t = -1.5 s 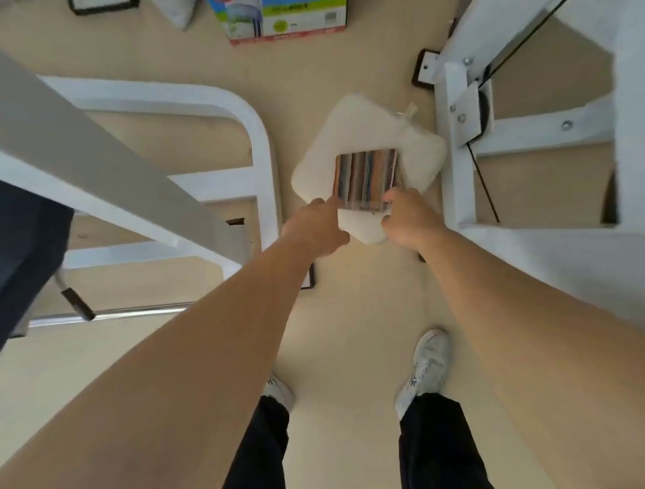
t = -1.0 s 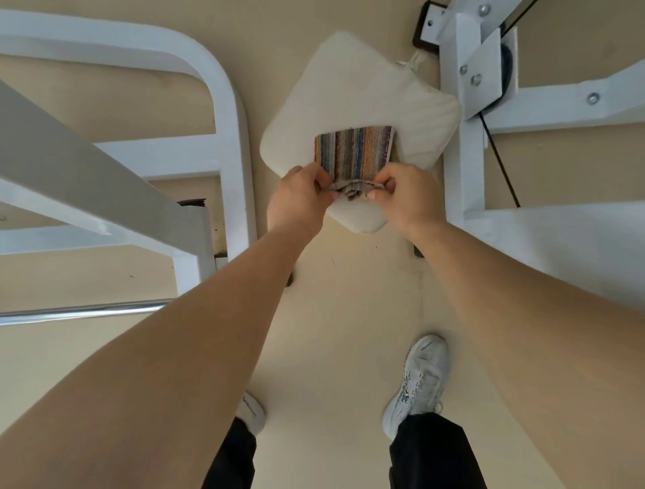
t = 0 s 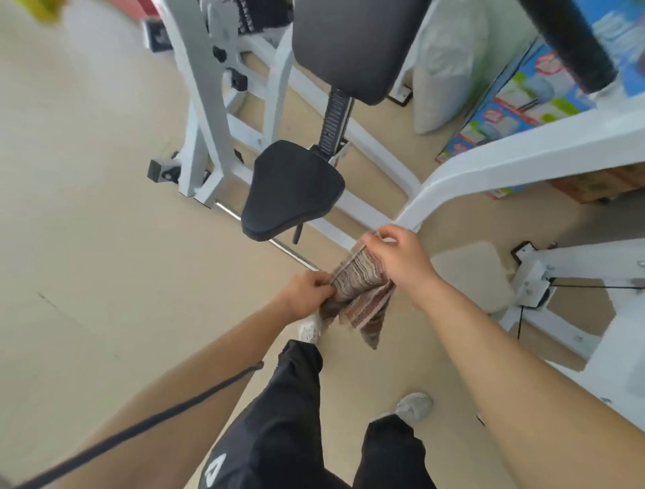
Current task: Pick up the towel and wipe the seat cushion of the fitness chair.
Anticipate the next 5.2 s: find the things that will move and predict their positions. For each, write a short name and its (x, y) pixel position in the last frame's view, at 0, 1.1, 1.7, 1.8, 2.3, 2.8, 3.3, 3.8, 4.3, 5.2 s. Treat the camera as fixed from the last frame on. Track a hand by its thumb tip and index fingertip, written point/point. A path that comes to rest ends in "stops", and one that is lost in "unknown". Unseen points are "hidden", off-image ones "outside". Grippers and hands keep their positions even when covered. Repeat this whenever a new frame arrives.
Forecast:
striped towel: (360, 290) (281, 188) (293, 172) (285, 189) (297, 169) (269, 164) (270, 176) (264, 201) (275, 184) (298, 181)
left hand: (328, 291)/(334, 293) (264, 190)/(265, 186) (291, 168)/(288, 151) (282, 184)/(280, 166) (296, 156)/(299, 145) (260, 161)/(265, 158) (259, 166)/(260, 161) (250, 202)/(252, 194) (268, 176)/(264, 162) (294, 175)/(300, 161)
right hand: (363, 235)/(370, 249) (298, 201)/(304, 198) (293, 177)/(309, 166) (283, 194)/(300, 184) (300, 160)/(312, 149) (263, 158)/(267, 149) (265, 167)/(273, 156) (255, 205)/(266, 189) (274, 180)/(286, 166) (294, 181)/(312, 170)

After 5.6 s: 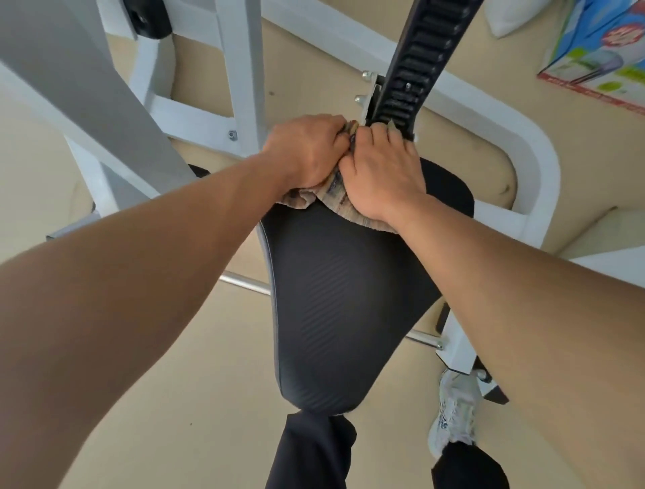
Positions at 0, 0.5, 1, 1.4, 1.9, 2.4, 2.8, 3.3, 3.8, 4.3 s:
striped towel: (341, 179) (302, 227) (301, 193) (310, 307) (338, 368) (392, 287) (379, 325) (430, 234) (378, 199) (428, 230)
left hand: (345, 131)/(332, 145) (263, 211)/(268, 189) (267, 174)/(291, 173) (274, 320)/(287, 292) (318, 409)/(301, 353) (412, 304)/(426, 256) (387, 353)/(400, 296) (468, 222)/(477, 193) (382, 156)/(370, 142) (464, 195)/(461, 180)
right hand: (350, 150)/(361, 141) (271, 240)/(283, 191) (282, 179)/(297, 136) (292, 340)/(285, 279) (332, 404)/(375, 364) (418, 299)/(440, 276) (394, 340)/(419, 306) (477, 205)/(448, 201) (398, 143)/(398, 145) (469, 202)/(448, 195)

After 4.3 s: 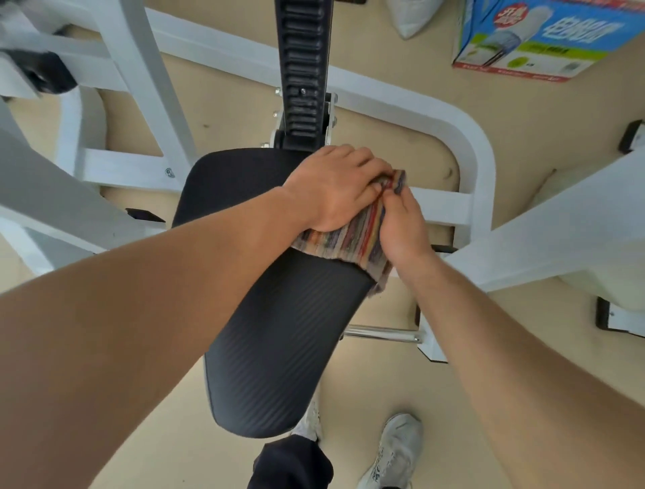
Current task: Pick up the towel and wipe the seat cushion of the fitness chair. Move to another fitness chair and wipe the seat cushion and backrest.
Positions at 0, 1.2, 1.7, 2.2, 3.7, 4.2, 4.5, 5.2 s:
striped towel: (358, 224) (354, 242) (321, 303) (280, 376) (265, 352) (257, 392) outside hidden
left hand: (378, 182)/(378, 170) (373, 245)/(386, 203) (331, 331)/(346, 278) (273, 416)/(262, 359) (246, 378)/(247, 332) (222, 422)/(220, 371) outside unknown
right hand: (387, 189)/(369, 186) (395, 237)/(397, 214) (352, 302)/(375, 272) (290, 413)/(308, 340) (284, 369)/(288, 303) (250, 436)/(306, 361) outside unknown

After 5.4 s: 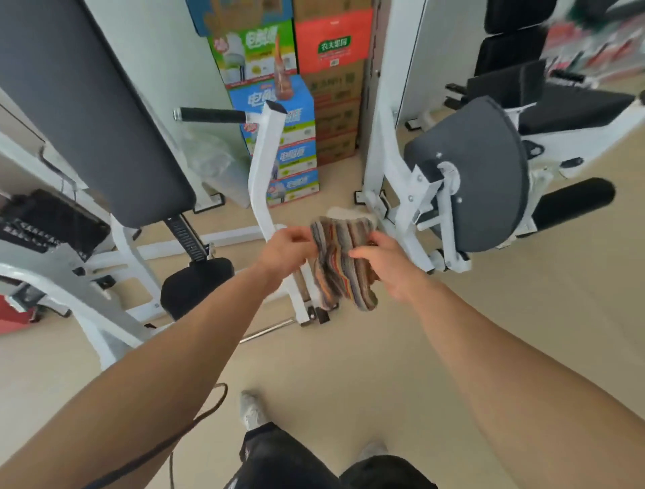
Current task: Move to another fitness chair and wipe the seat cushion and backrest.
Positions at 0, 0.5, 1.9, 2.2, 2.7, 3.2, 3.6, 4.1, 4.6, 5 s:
striped towel: (343, 261) (527, 195) outside outside outside outside (619, 11) (585, 52) (540, 95) (521, 112)
left hand: (317, 255)/(319, 249) (513, 184)/(510, 168) outside outside outside outside (627, 16)/(628, 19) (586, 57)/(586, 61) (546, 94)/(543, 101) (529, 109)/(528, 117)
right hand: (348, 255)/(346, 244) (569, 157)/(575, 150) outside outside outside outside (607, 1)/(605, 9) (554, 48)/(555, 55) (543, 92)/(524, 96) (522, 108)/(505, 112)

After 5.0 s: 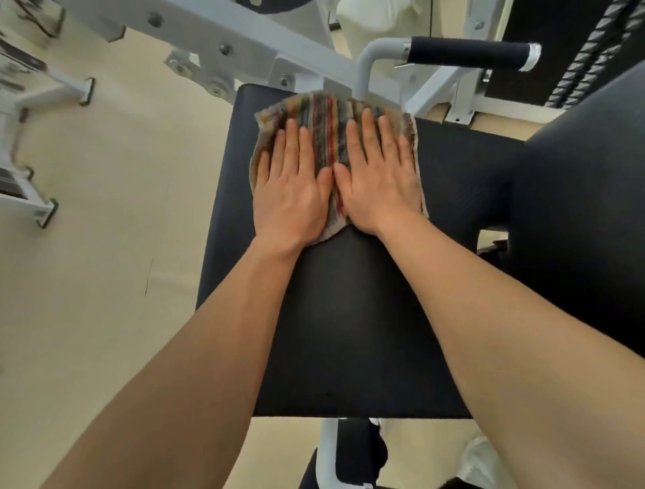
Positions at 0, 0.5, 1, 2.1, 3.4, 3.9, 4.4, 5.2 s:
striped towel: (336, 163) (296, 262) (288, 190) (416, 194) (459, 367) (471, 362) (473, 365) (457, 362)
left hand: (320, 168)/(294, 132) (290, 273)/(259, 233) (281, 204)/(264, 165) (414, 213)/(409, 171) (463, 412)/(479, 352) (497, 351)/(487, 310) (489, 339)/(475, 308) (445, 395)/(463, 344)
right hand: (339, 163)/(356, 122) (305, 273)/(303, 229) (292, 201)/(295, 160) (426, 221)/(462, 188) (484, 391)/(534, 406) (543, 364)/(528, 355) (548, 370)/(531, 363) (530, 396)/(543, 375)

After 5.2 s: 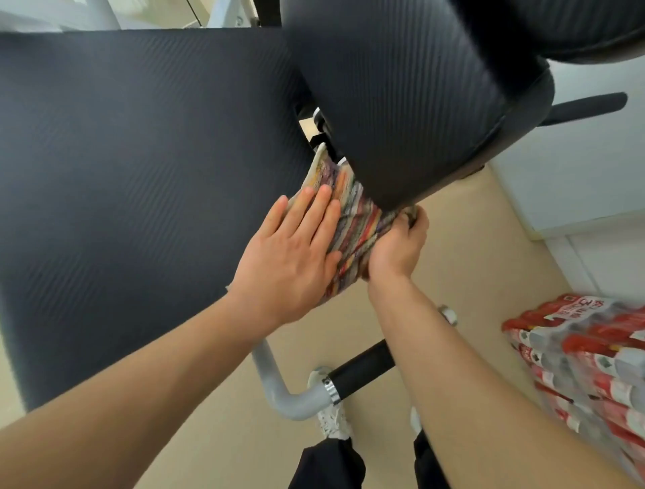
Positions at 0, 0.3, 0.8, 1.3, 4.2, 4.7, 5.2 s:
striped towel: (338, 227) (305, 244) (258, 280) (327, 240) (46, 402) (81, 337) (86, 322)
left hand: (336, 249)/(329, 202) (299, 270)/(295, 223) (232, 311)/(241, 253) (299, 268)/(316, 217) unknown
right hand: (400, 218)/(402, 203) (331, 264)/(351, 254) (296, 290)/(325, 279) (360, 250)/(365, 254) (87, 436)/(92, 392) unknown

